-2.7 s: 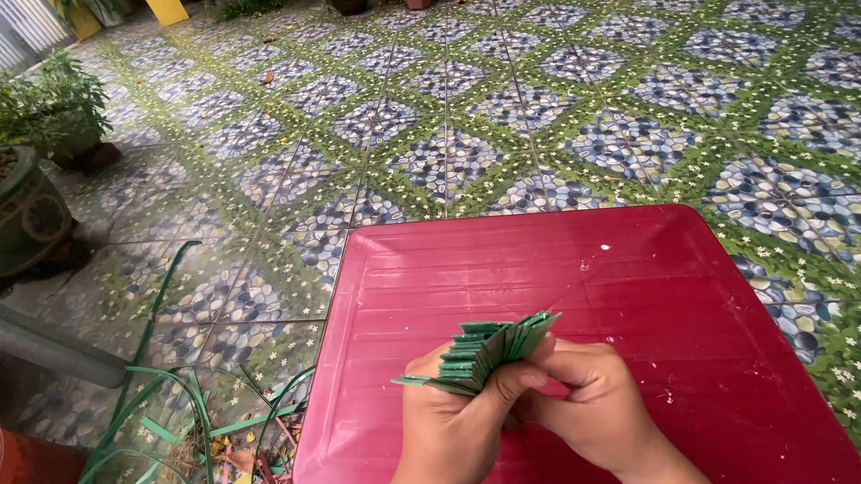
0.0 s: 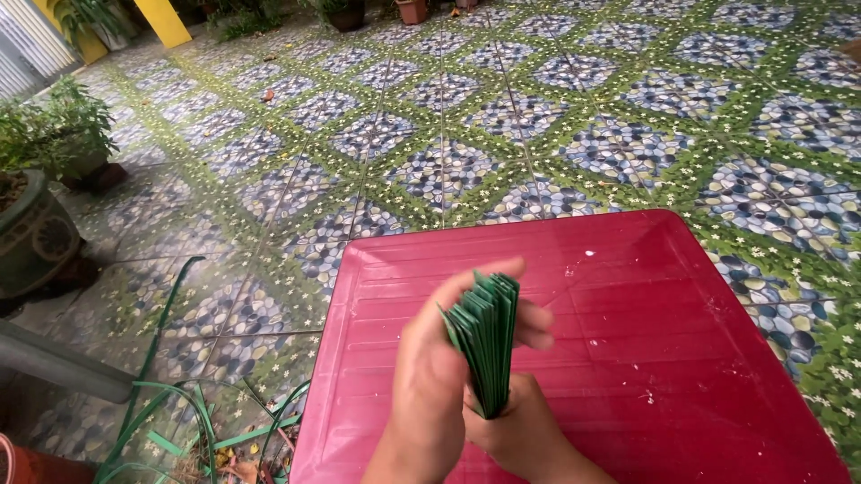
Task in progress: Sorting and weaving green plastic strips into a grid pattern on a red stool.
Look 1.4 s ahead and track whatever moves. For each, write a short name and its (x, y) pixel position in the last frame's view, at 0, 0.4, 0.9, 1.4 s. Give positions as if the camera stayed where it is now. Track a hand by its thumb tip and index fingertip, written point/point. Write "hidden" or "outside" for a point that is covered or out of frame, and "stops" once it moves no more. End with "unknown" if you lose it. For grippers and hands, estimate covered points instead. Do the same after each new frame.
bundle of green plastic strips: (488, 352) (481, 373) (487, 342) (489, 340)
left hand: (445, 352)/(520, 275) (489, 283)/(534, 337) (567, 334)/(538, 348) (570, 333)/(586, 311)

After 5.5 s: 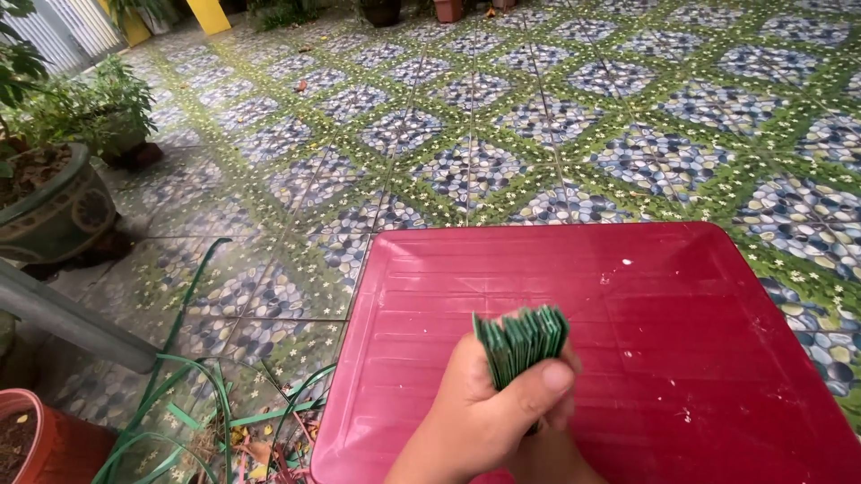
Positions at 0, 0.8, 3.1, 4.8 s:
bundle of green plastic strips: (521, 352) (519, 351) (523, 377) (546, 369)
left hand: (565, 367)/(557, 366) (583, 355)/(593, 331) (539, 294)/(614, 357) (599, 356)/(577, 376)
right hand: outside/(568, 467) (566, 425)/(548, 388) outside unknown

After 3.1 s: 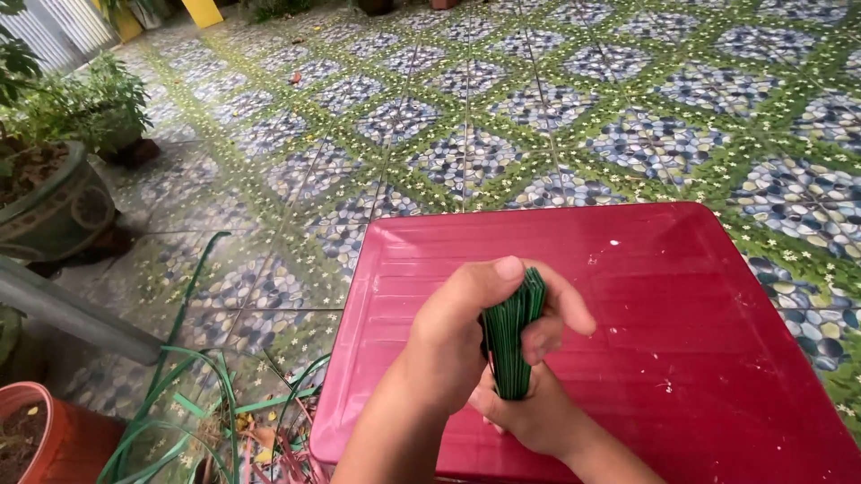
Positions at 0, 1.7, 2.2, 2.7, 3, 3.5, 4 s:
bundle of green plastic strips: (509, 350) (521, 335) (519, 339) (486, 360) (481, 360) (479, 365) (464, 363)
left hand: (513, 264)/(585, 322) (567, 319)/(553, 342) (561, 330)/(553, 352) (489, 265)/(479, 315) (481, 264)/(473, 308) (476, 265)/(468, 309) (448, 253)/(445, 289)

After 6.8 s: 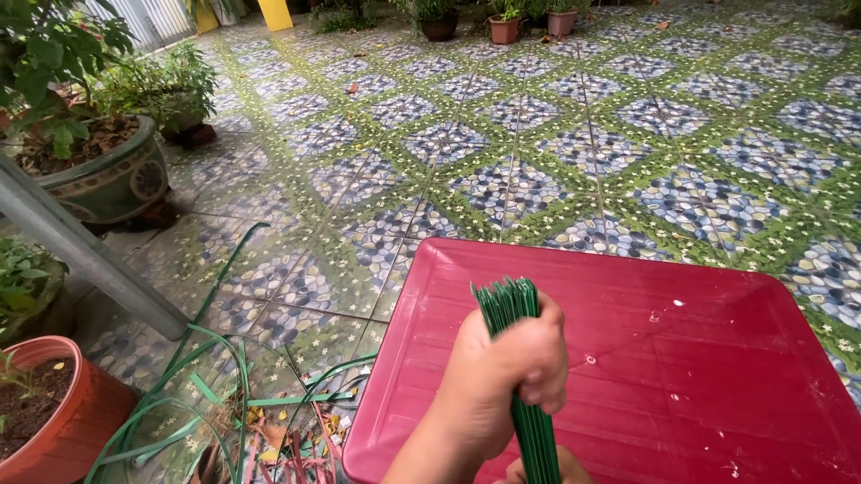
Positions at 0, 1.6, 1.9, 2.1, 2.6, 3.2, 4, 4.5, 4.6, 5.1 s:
bundle of green plastic strips: (530, 414) (523, 406) (525, 406) (527, 403) (541, 385) (561, 371) (562, 370) (558, 373) (554, 375) (528, 387)
left hand: (564, 332)/(536, 354) (534, 294)/(569, 289) (539, 297)/(571, 285) (539, 296)/(571, 283) (514, 288)/(515, 270) (536, 305)/(527, 297) (528, 301)/(520, 298) (518, 291)/(512, 292) (513, 289)/(506, 288) (483, 276)/(491, 271)

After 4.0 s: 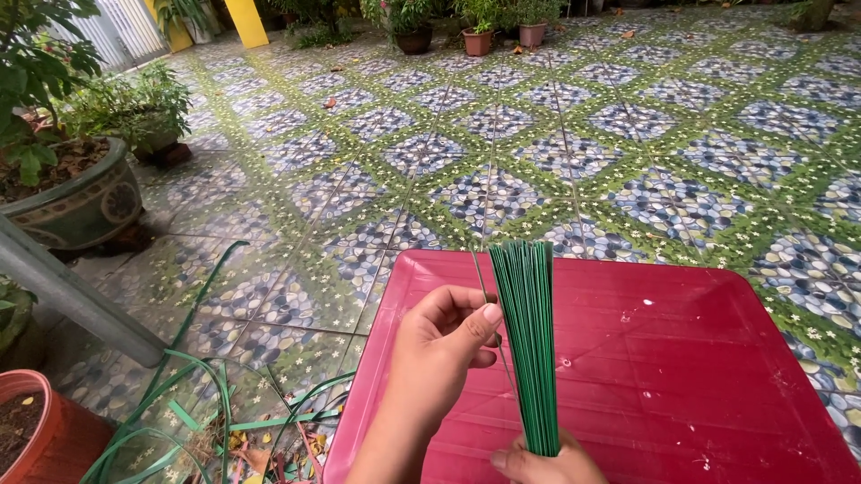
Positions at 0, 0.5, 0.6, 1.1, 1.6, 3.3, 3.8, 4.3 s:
bundle of green plastic strips: (535, 376) (531, 380) (527, 381) (503, 395) (491, 405) (483, 409) stops
left hand: (495, 311)/(488, 308) (484, 301)/(480, 303) (479, 300)/(473, 300) (449, 289)/(458, 283) (437, 287)/(439, 299) (422, 293)/(425, 302) (419, 290)/(423, 300) (418, 283)/(424, 291)
right hand: (492, 454)/(519, 469) (490, 458)/(522, 470) (487, 463)/(522, 474) (478, 478)/outside outside outside unknown

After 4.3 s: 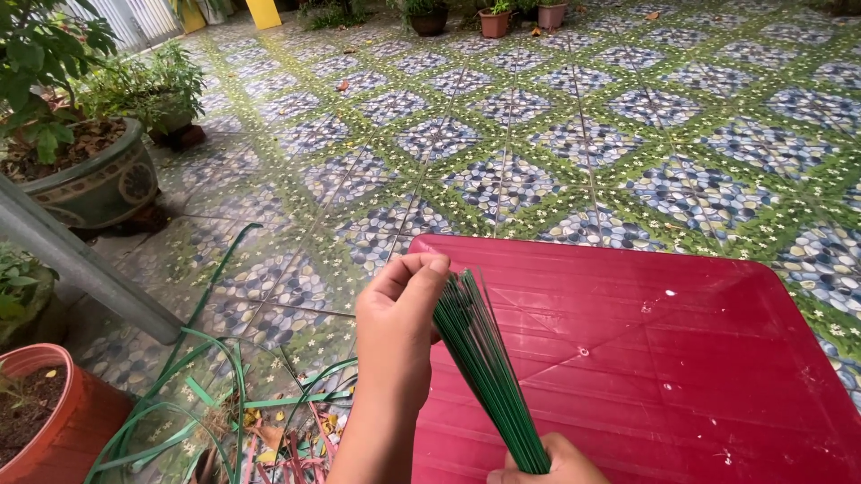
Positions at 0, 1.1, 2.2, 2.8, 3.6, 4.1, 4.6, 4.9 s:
bundle of green plastic strips: (502, 395) (499, 397) (502, 395) (509, 392) (495, 398) (522, 379) (527, 376) (529, 374)
left hand: (440, 266)/(446, 274) (438, 265)/(441, 276) (444, 267)/(448, 278) (441, 265)/(447, 270) (423, 260)/(434, 267) (449, 271)/(452, 258) stops
right hand: (483, 475)/(526, 483) (483, 477)/outside (486, 477)/(528, 483) (488, 473)/(527, 481) (485, 481)/outside (499, 465)/(532, 469) stops

